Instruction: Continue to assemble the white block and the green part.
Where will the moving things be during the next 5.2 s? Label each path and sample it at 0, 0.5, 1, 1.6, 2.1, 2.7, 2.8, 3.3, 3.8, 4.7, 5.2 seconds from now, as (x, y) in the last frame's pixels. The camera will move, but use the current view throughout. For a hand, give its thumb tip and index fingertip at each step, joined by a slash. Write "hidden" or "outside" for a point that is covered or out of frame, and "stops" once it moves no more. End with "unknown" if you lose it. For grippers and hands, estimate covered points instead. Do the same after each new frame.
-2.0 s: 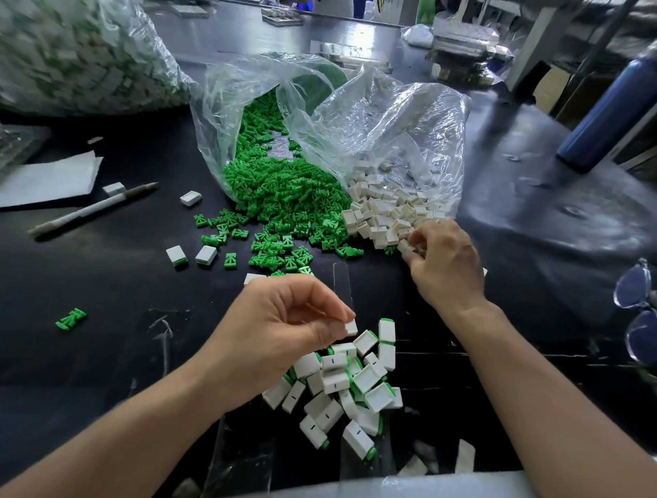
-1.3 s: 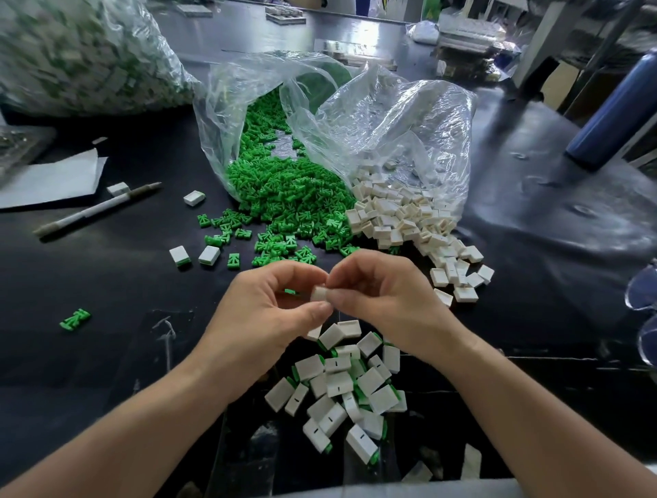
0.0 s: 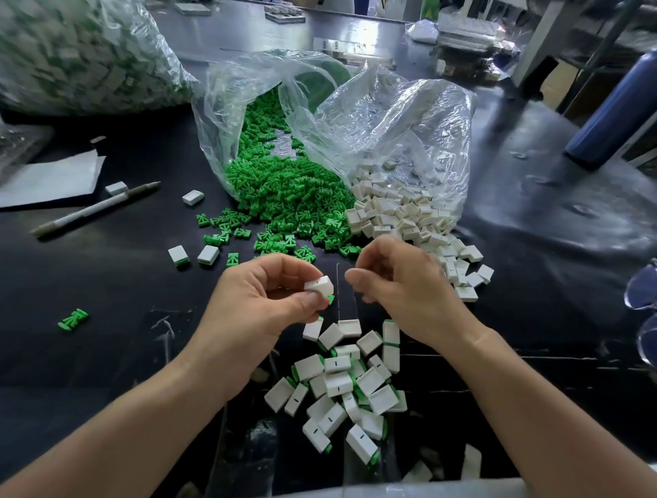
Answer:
white block: (319, 286) (314, 293) (321, 294) (320, 297) (320, 289) (319, 305) (319, 309) (322, 285) (328, 289) (332, 295) (335, 298)
green plastic clip: hidden (345, 277) (337, 284) (333, 296) (332, 289) (332, 304) (332, 308) (334, 284) (342, 289) (337, 287) (334, 287)
left hand: (328, 298)/(329, 285) (331, 302)/(336, 287) (336, 301)/(340, 289) (335, 309)/(338, 298) (335, 299)/(334, 292) (339, 318)/(335, 310) (335, 319)/(333, 314) (339, 304)/(338, 290) (342, 304)/(347, 294) (338, 304)/(353, 278) (332, 297)/(355, 274)
right hand: (341, 271)/(355, 272) (338, 279)/(332, 272) (333, 284)/(327, 274) (331, 298)/(320, 290) (331, 285)/(335, 301) (334, 301)/(340, 317) (331, 300)/(341, 317) (333, 276)/(337, 306) (339, 250)/(300, 323) (327, 270)/(322, 318) (333, 281)/(324, 316)

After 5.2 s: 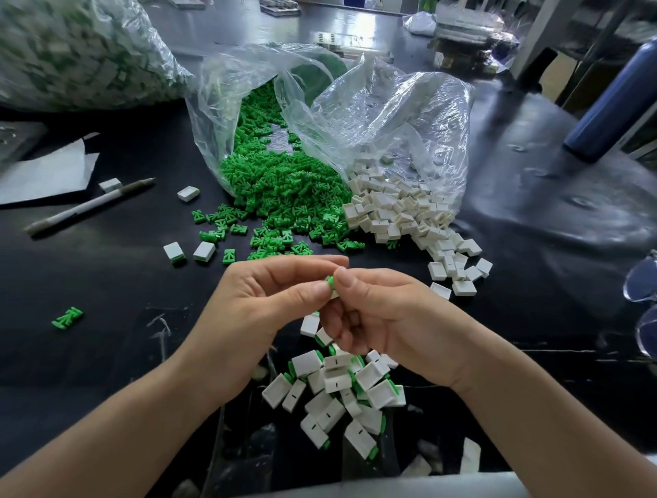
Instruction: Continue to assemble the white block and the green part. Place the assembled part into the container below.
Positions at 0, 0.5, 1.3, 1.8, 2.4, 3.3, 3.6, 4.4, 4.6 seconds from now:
white block: (437, 271) (437, 271) (437, 271) (437, 271) (437, 271) (437, 272) (354, 276) (325, 288) (321, 282)
green plastic clip: hidden hidden hidden hidden hidden hidden (322, 295) (336, 286) (339, 284)
left hand: (329, 292)/(352, 268) (327, 295)/(349, 275) (332, 297)/(345, 268) (330, 300)/(344, 272) (352, 299)/(352, 273) (334, 291)/(344, 301) (340, 308)/(339, 268) (335, 302)/(337, 279) (333, 298)/(336, 279)
right hand: (330, 276)/(321, 311) (330, 275)/(319, 313) (325, 278)/(320, 311) (315, 273)/(313, 310) (346, 250)/(330, 313) (427, 264)/(430, 258) (347, 277)/(351, 267) (322, 288)/(321, 284) (328, 285)/(321, 273)

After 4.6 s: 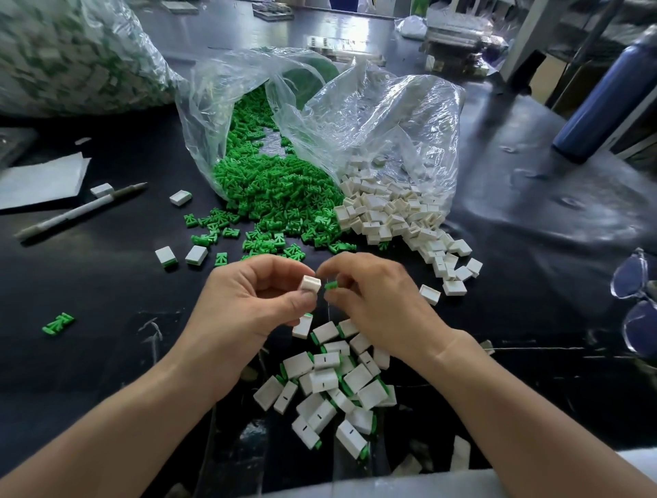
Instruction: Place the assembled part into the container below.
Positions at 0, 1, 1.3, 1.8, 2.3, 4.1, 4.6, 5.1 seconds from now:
white block: (310, 284) (306, 295) (305, 291) (303, 287) (307, 301) (309, 289) hidden hidden
green plastic clip: (331, 285) (319, 292) (319, 289) (317, 284) (320, 299) hidden hidden hidden
left hand: (322, 299)/(326, 281) (325, 301)/(327, 296) (325, 298)/(326, 290) (323, 296)/(323, 285) (327, 315)/(330, 309) (327, 304)/(338, 281) (342, 301)/(343, 278) (343, 298)/(362, 278)
right hand: (319, 286)/(313, 276) (314, 289)/(314, 288) (313, 284)/(320, 291) (314, 283)/(318, 297) (320, 293)/(325, 307) (325, 271)/(271, 312) (316, 270)/(303, 314) (320, 274)/(271, 309)

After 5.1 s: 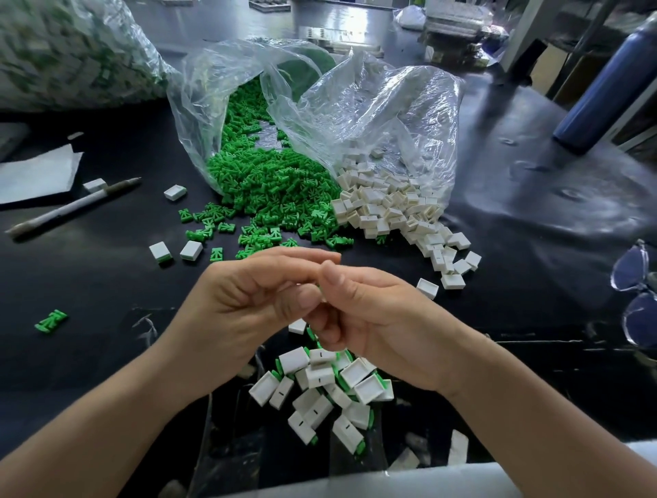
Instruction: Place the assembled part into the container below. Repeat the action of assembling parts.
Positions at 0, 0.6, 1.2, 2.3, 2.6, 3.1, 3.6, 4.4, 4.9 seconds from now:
white block: hidden hidden hidden (313, 299) (313, 298) (313, 297) (313, 295) (309, 420) (309, 420)
green plastic clip: hidden hidden (311, 287) (311, 288) hidden hidden hidden (314, 439) (314, 439)
white block: (427, 289) (427, 289) (427, 289) (427, 289) (427, 289) (427, 289) (427, 289) (419, 283) (322, 304)
left hand: (336, 292)/(356, 272) (326, 306)/(339, 274) (331, 309)/(342, 272) (311, 314)/(333, 281) (316, 306)/(324, 247) (304, 296)/(306, 224) (334, 289)/(341, 269) (317, 293)/(331, 269) (336, 314)/(337, 295)
right hand: (315, 268)/(265, 304) (315, 269)/(299, 310) (308, 261)/(302, 306) (312, 273)/(274, 300) (304, 279)/(274, 311) (298, 277)/(287, 304) (316, 257)/(314, 327) (409, 275)/(400, 259) (315, 294)/(326, 279)

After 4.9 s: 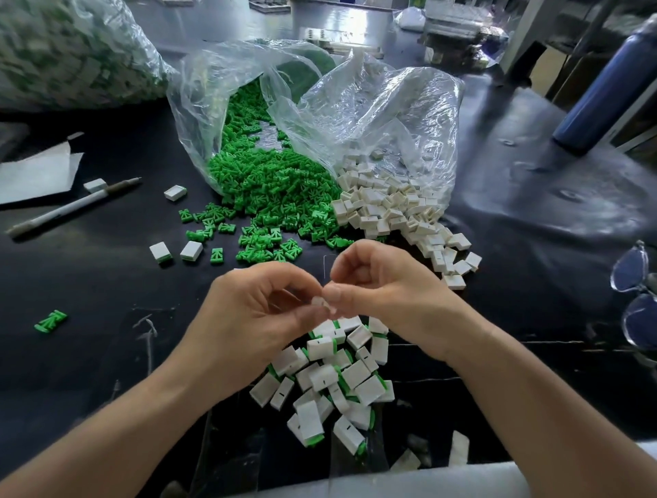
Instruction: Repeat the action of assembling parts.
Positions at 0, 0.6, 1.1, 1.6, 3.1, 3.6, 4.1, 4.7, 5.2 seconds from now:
white block: (323, 305) (270, 262) (296, 261) (309, 268) (307, 281) (309, 279) (307, 299) (311, 271) hidden
green plastic clip: hidden hidden (316, 272) hidden (322, 280) (319, 278) (318, 295) (326, 269) hidden
bunch of green clips: hidden (275, 282) (289, 293) (289, 293) hidden hidden hidden hidden hidden
left hand: (337, 315)/(338, 296) (278, 256)/(266, 259) (296, 256)/(298, 257) (304, 268)/(314, 260) (321, 288)/(321, 283) (323, 287)/(323, 285) (320, 309)/(326, 309) (337, 299)/(334, 274) (326, 302)/(350, 279)
right hand: (316, 294)/(327, 279) (332, 267)/(343, 271) (334, 264)/(317, 243) (327, 281)/(321, 271) (316, 285)/(317, 267) (316, 273)/(322, 292) (319, 291)/(329, 306) (335, 246)/(298, 294) (315, 259)/(303, 315)

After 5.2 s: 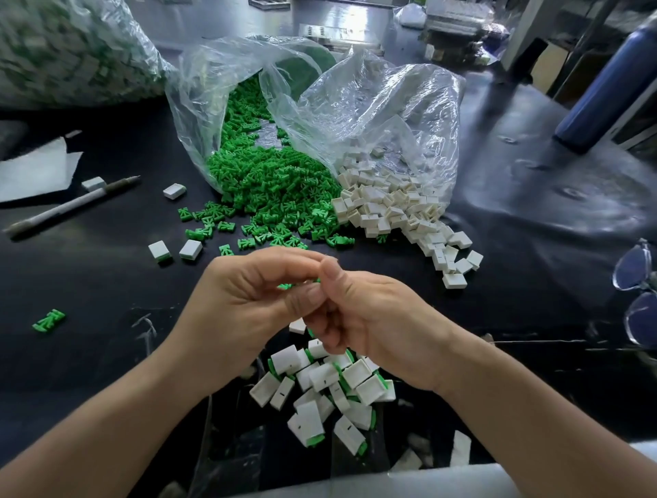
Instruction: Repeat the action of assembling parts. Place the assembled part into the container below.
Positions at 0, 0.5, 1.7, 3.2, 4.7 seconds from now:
left hand: (327, 301)/(350, 278) (331, 300)/(349, 278) (335, 303)/(350, 278) (316, 293)/(338, 275) (271, 232)/(296, 242)
right hand: (316, 257)/(303, 314) (327, 265)/(301, 320) (316, 257)/(309, 333) (308, 262)/(285, 295) (423, 228)/(431, 213)

